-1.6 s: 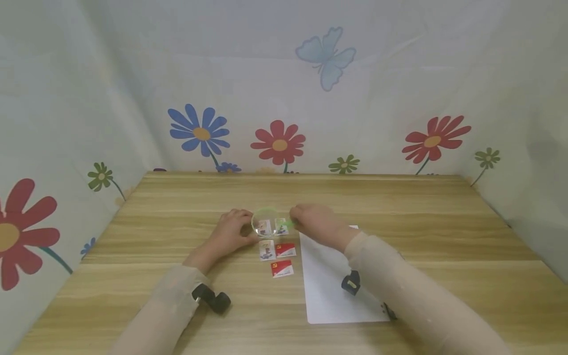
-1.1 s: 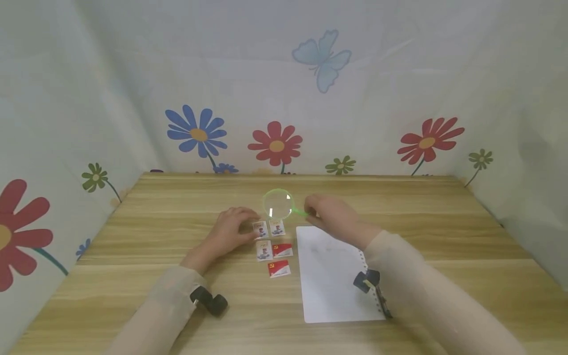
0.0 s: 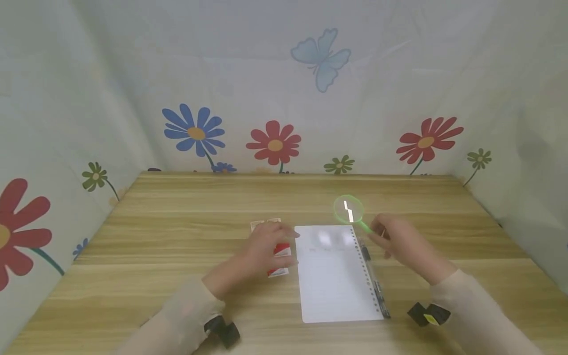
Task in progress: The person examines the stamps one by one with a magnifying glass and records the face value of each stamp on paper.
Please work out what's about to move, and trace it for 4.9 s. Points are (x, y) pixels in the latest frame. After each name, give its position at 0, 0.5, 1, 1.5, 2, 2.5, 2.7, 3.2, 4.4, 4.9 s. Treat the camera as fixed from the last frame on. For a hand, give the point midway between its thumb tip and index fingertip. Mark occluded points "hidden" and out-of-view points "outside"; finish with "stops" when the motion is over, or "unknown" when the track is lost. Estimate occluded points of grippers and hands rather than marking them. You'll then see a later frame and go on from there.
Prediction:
green magnifying glass: (359, 221) (383, 238) (392, 252) (393, 256) stops
black and clear pen: (374, 279) (374, 279) (374, 279) (374, 279) (374, 279) (374, 279) (374, 279) (374, 279) (376, 280) (373, 264)
left hand: (292, 246) (299, 263) (297, 267) (297, 268) unknown
right hand: (361, 235) (383, 254) (393, 267) (393, 270) (395, 273) (394, 264) (391, 258) (373, 256) (356, 262) (357, 249)

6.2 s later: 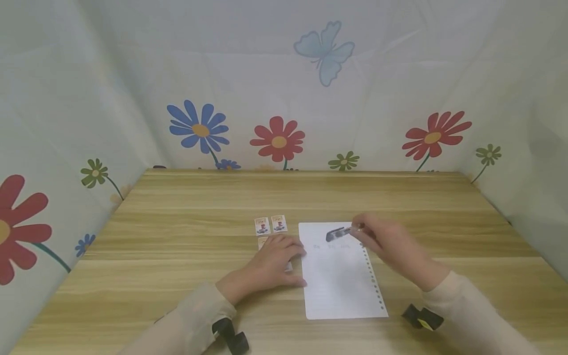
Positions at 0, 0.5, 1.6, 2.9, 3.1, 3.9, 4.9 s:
black and clear pen: (353, 230) (361, 213) (351, 233) (358, 240) stops
right hand: (345, 233) (340, 227) (314, 238) (319, 246) (321, 247) (323, 244) (325, 244)

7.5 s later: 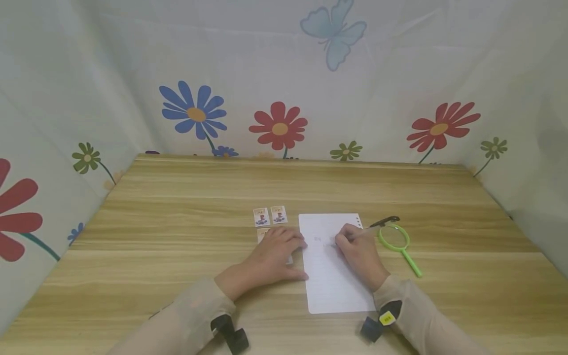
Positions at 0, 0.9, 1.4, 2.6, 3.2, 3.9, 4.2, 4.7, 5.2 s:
black and clear pen: (367, 230) (372, 226) (371, 223) (375, 243) (367, 245) (393, 233) (394, 249) (388, 268) (388, 271)
right hand: (330, 238) (334, 236) (336, 227) (354, 225) (370, 222) (381, 207) (377, 217) (368, 239) (367, 244)

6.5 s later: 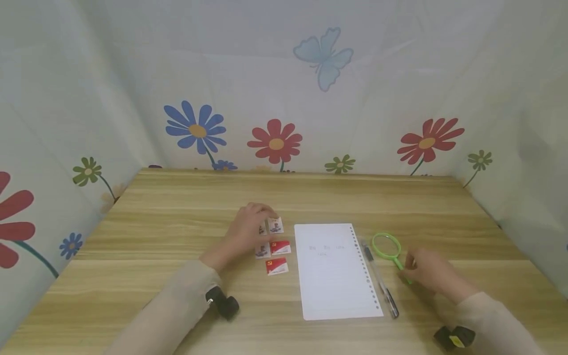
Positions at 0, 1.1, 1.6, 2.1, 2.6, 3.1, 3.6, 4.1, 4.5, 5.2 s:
green magnifying glass: (395, 257) (394, 258) (395, 247) (374, 225) (336, 214) (307, 220) (296, 226) (293, 229) (293, 231) (303, 221)
right hand: (395, 271) (394, 271) (397, 259) (377, 236) (340, 223) (312, 225) (303, 230) (301, 232) (301, 233) (310, 225)

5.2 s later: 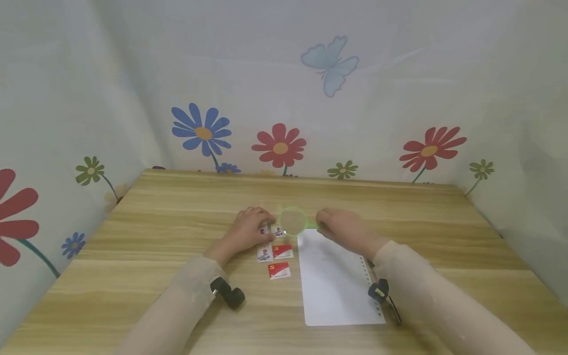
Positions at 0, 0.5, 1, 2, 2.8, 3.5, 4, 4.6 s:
green magnifying glass: (306, 225) (329, 215) (357, 219) (396, 254) (400, 262) stops
left hand: (271, 227) (284, 224) (300, 237) (303, 266) stops
right hand: (313, 229) (335, 223) (359, 231) (394, 269) (396, 272) (381, 259) (368, 263) (360, 268)

